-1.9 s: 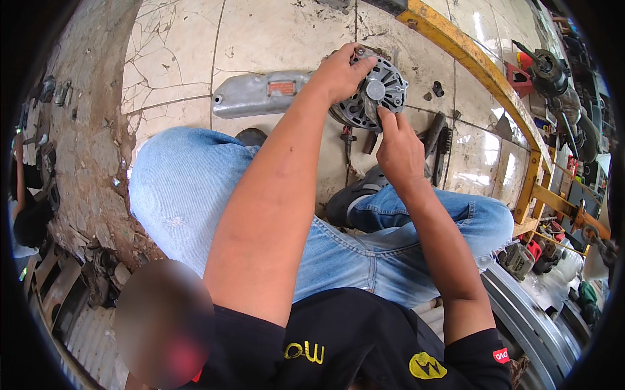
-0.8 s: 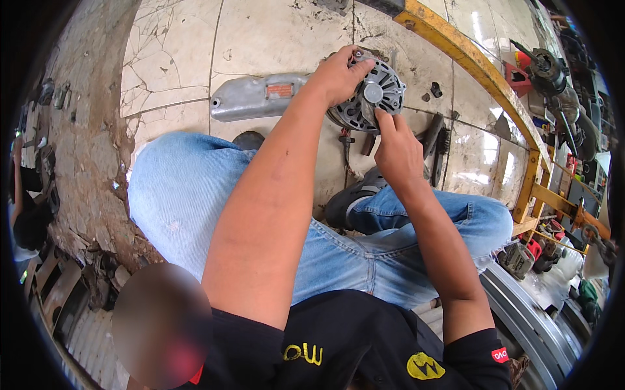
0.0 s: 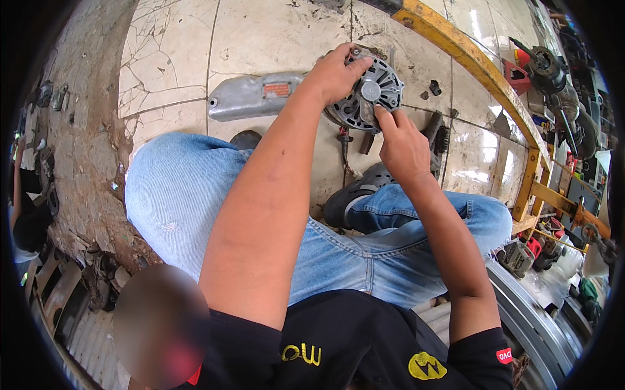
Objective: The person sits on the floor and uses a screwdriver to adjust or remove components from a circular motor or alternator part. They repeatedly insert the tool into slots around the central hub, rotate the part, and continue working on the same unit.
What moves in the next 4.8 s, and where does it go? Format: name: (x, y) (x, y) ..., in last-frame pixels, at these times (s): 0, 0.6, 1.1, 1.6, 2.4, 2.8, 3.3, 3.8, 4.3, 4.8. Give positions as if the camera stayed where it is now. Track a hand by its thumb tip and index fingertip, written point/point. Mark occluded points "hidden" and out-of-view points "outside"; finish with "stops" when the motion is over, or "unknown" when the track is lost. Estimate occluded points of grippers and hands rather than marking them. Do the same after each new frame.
right hand: (386, 134)/(378, 110) (383, 134)/(376, 112) (386, 135)/(377, 111) (387, 135)/(377, 110) (390, 133)/(379, 110) (392, 134)/(380, 110) (393, 132)/(379, 110) (394, 131)/(379, 110) (396, 131)/(380, 110) (399, 129)/(382, 109)

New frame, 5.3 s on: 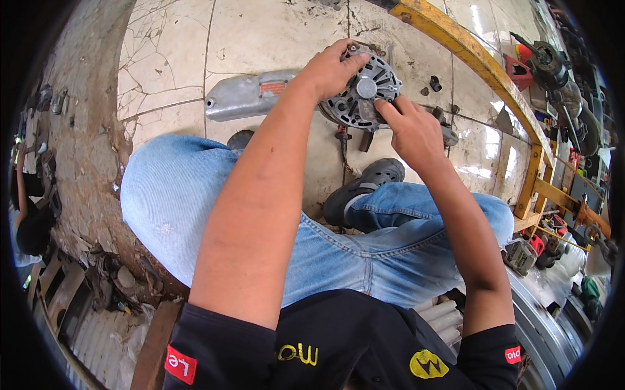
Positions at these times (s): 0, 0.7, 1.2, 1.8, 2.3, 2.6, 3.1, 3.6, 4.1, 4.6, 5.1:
round silver alternator: (363, 87) (365, 88) (363, 89) (349, 84) (330, 83) (321, 82) (327, 83) (329, 86) (329, 87) (331, 87) (334, 89)
flat metal scraper: (393, 112) (396, 113) (396, 112) (428, 126) (404, 124) (389, 123) (380, 113) (374, 108) (373, 107) (370, 107) (368, 107)
left hand: (368, 58)/(352, 49) (371, 57)/(352, 46) (370, 58)/(352, 46) (339, 56)/(316, 50) (316, 57)/(294, 55) (306, 62)/(279, 63) (309, 77)/(279, 75) (312, 78)/(297, 63) (315, 71)/(305, 58) (317, 72)/(309, 58) (318, 73)/(312, 58)
right hand: (398, 125)/(381, 106) (401, 124)/(384, 107) (401, 123)/(383, 105) (436, 104)/(440, 101) (415, 107)/(413, 104) (393, 105)/(392, 103) (377, 117)/(384, 110) (370, 119)/(381, 101) (368, 118)/(380, 96) (365, 118)/(376, 97) (363, 119)/(373, 102)

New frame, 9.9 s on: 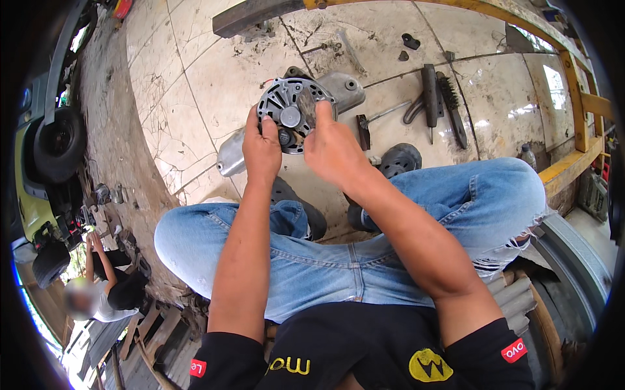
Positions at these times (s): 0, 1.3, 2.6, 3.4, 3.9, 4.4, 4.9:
round silver alternator: (294, 114) (296, 111) (311, 106) (315, 101) stops
flat metal scraper: (312, 119) (317, 116) (334, 131) (329, 121) stops
left hand: (266, 115)/(257, 105) (269, 111)/(261, 99) (282, 88)/(273, 80) (281, 84)/(281, 77) stops
right hand: (313, 131)/(323, 118) (317, 129)/(324, 112) (331, 137)/(329, 123) (334, 129)/(334, 120) stops

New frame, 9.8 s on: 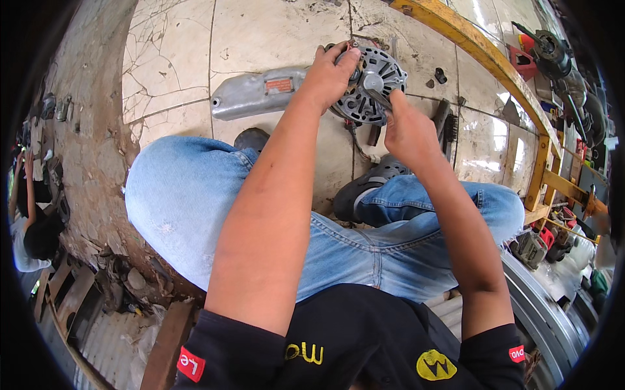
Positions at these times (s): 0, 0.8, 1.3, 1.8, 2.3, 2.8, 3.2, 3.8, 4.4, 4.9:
right hand: (393, 119)/(396, 109) (385, 120)/(386, 106) (383, 118)/(388, 104) (394, 117)/(392, 87) (390, 127)/(386, 101) (390, 125)/(391, 109) stops

